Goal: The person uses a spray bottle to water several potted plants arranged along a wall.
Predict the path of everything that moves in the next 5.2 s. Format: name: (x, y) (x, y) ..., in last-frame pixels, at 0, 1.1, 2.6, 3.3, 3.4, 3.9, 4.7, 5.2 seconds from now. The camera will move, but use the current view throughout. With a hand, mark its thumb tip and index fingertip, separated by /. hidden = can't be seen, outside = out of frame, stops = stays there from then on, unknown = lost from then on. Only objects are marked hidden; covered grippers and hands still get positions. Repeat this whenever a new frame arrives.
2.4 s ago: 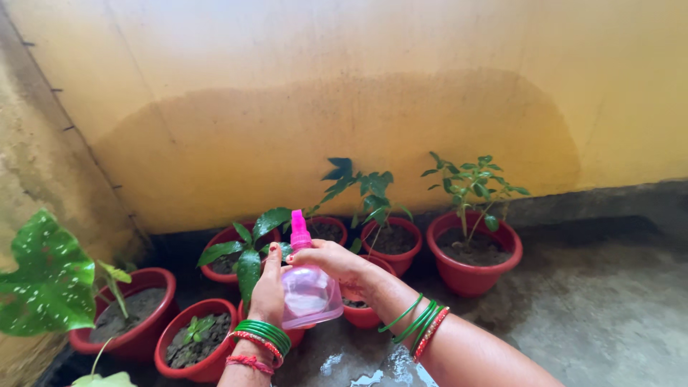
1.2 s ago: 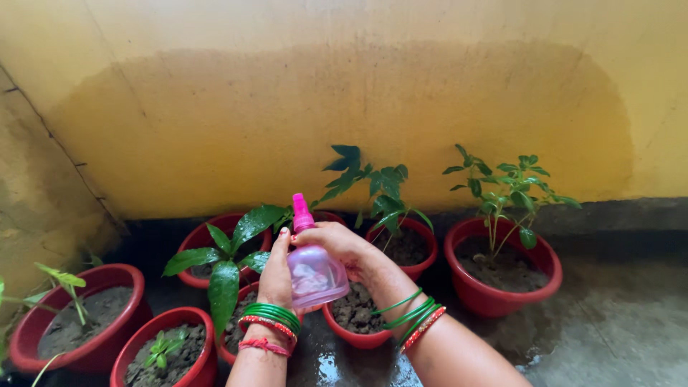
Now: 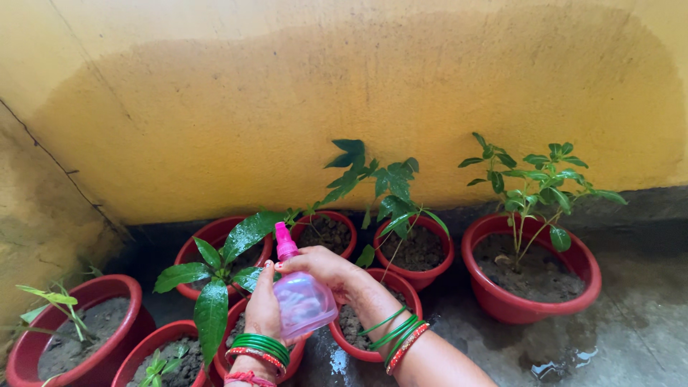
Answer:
pink spray bottle: (299, 290) (309, 275) (304, 290) (298, 284) (299, 283) (325, 281) (392, 270) (410, 279)
left hand: (266, 265)/(304, 278) (279, 249)/(314, 269) (274, 257)/(312, 281) (264, 256)/(306, 264) (264, 257)/(306, 268) (289, 247)/(331, 264) (359, 235)/(393, 256) (375, 241)/(405, 259)
right hand: (280, 266)/(280, 268) (293, 252)/(293, 250) (289, 266)/(287, 265) (280, 262)/(277, 259) (281, 264)/(278, 260) (309, 256)/(307, 254) (378, 241)/(373, 238) (398, 253)/(393, 254)

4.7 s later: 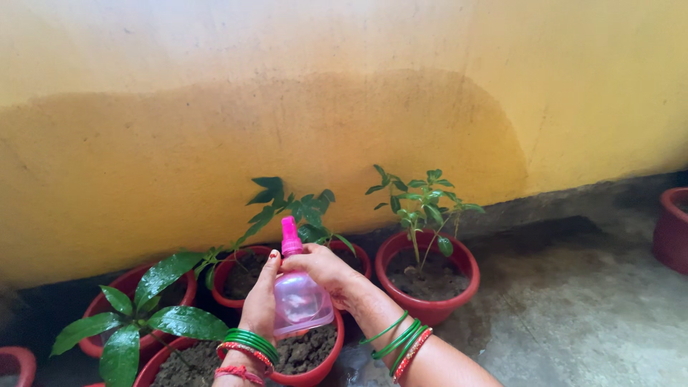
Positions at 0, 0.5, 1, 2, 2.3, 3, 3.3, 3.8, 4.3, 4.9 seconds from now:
pink spray bottle: (298, 286) (313, 291) (316, 290) (266, 272) (260, 265) (276, 252) (291, 251) (304, 256) (285, 260) (276, 266)
left hand: (267, 258)/(300, 273) (281, 262)/(310, 275) (281, 260)/(308, 269) (239, 251)/(261, 255) (233, 247)/(253, 247) (251, 233)/(269, 234) (266, 233)/(284, 232) (281, 234)/(299, 239) (262, 239)/(280, 241) (250, 245)/(272, 247)
right hand: (282, 261)/(279, 260) (299, 268)/(297, 271) (302, 267)/(299, 265) (254, 250)/(250, 245) (249, 242)/(244, 235) (268, 228)/(264, 221) (283, 229)/(280, 221) (296, 233)/(293, 227) (277, 237)/(274, 230) (265, 243)/(262, 238)

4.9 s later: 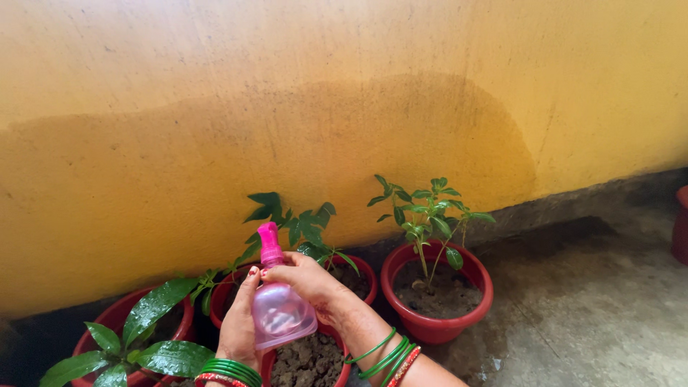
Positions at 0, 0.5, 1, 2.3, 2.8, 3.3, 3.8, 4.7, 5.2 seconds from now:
pink spray bottle: (278, 296) (279, 300) (268, 316) (315, 352) (326, 346) (354, 346) (344, 345) (329, 350) (333, 349)
left hand: (250, 274)/(274, 274) (244, 280)/(272, 281) (230, 292)/(262, 295) (294, 312)/(323, 343) (305, 311)/(334, 337) (333, 308)/(361, 334) (321, 307)/(347, 330) (304, 312)/(328, 326) (309, 312)/(331, 323)
right hand: (265, 272)/(262, 264) (266, 276)/(265, 267) (251, 293)/(246, 290) (306, 322)/(301, 322) (314, 319)/(309, 320) (346, 315)/(339, 317) (337, 319)/(329, 319) (322, 325)/(314, 319) (325, 324)/(317, 320)

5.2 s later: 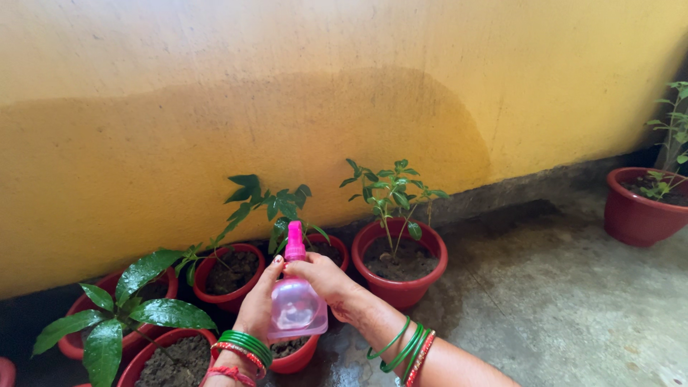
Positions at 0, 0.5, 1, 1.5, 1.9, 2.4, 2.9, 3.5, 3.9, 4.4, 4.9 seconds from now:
pink spray bottle: (296, 289) (301, 286) (344, 283) (384, 261) (382, 229) (372, 229) (375, 225) (385, 226) (394, 219) (397, 220) (402, 222)
left hand: (274, 259)/(294, 271) (279, 256)/(305, 276) (325, 249)/(347, 271) (367, 226)/(387, 246) (363, 200)/(382, 216) (355, 205)/(370, 213) (358, 201)/(373, 209) (368, 203)/(382, 212) (378, 199)/(390, 202) (381, 201)/(393, 205) (387, 203)/(398, 209)
right hand: (288, 267)/(282, 267) (292, 263)/(285, 262) (335, 256)/(329, 256) (374, 232)/(366, 233) (376, 205)/(367, 205) (366, 207)/(364, 201) (370, 201)/(368, 196) (382, 203)/(377, 198) (392, 196)/(387, 193) (397, 196)/(393, 194) (402, 198)/(397, 196)

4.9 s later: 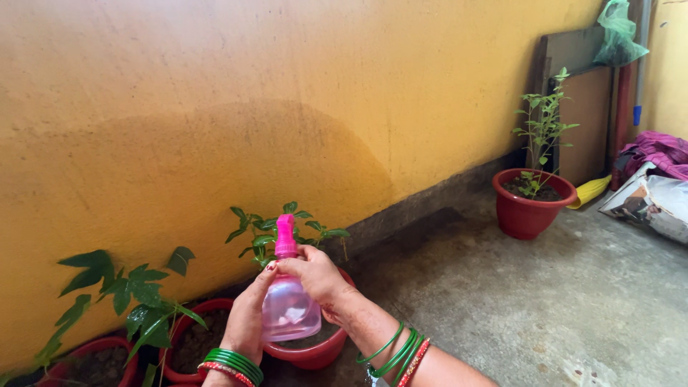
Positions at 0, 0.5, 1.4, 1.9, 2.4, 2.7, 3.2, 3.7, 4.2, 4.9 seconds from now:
pink spray bottle: (288, 288) (305, 296) (314, 297) (301, 309) (280, 333) (271, 347) (273, 345) (256, 329) (246, 317) (240, 273)
left hand: (266, 269)/(285, 270) (286, 273)/(304, 276) (295, 276)/(313, 280) (282, 285)/(300, 291) (259, 307)/(280, 324) (252, 317)/(277, 329) (255, 314)/(279, 325) (228, 307)/(252, 312) (218, 299)/(243, 296) (219, 275)/(234, 262)
right hand: (280, 262)/(279, 256) (296, 268)/(299, 264) (308, 272)/(304, 272) (292, 282)/(287, 283) (272, 305)/(272, 304) (265, 316)/(272, 309) (264, 315)/(272, 309) (240, 302)/(248, 287) (231, 288)/(239, 274) (224, 246)/(229, 247)

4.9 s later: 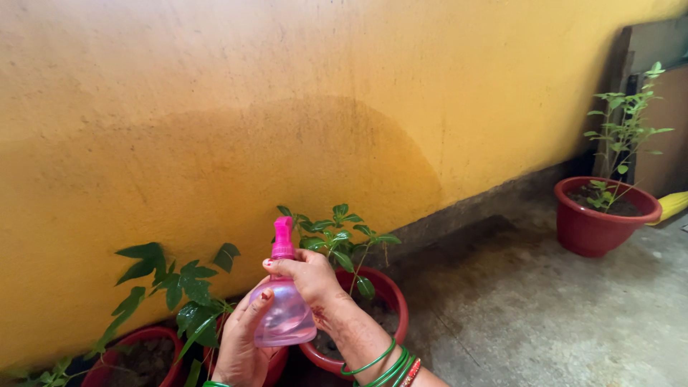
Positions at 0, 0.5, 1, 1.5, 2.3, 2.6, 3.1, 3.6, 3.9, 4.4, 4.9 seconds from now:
pink spray bottle: (284, 291) (284, 290) (287, 291) (287, 295) (300, 292) (305, 294) (309, 295) (317, 295) (323, 300) (340, 318) (340, 321)
left hand: (264, 294)/(277, 277) (268, 293)/(277, 277) (272, 294)/(279, 277) (273, 297)/(281, 281) (285, 295)/(296, 285) (292, 295)/(302, 284) (294, 297)/(307, 286) (301, 297)/(314, 286) (308, 303)/(321, 289) (326, 316)/(339, 307) (326, 319)/(341, 310)
right hand: (270, 262)/(274, 262) (271, 262)/(273, 259) (272, 264)/(273, 261) (272, 268)/(273, 263) (285, 268)/(293, 257) (289, 273)/(296, 263) (296, 275)/(301, 260) (302, 273)/(309, 260) (307, 271)/(312, 266) (325, 286)/(328, 287) (325, 290)/(327, 290)

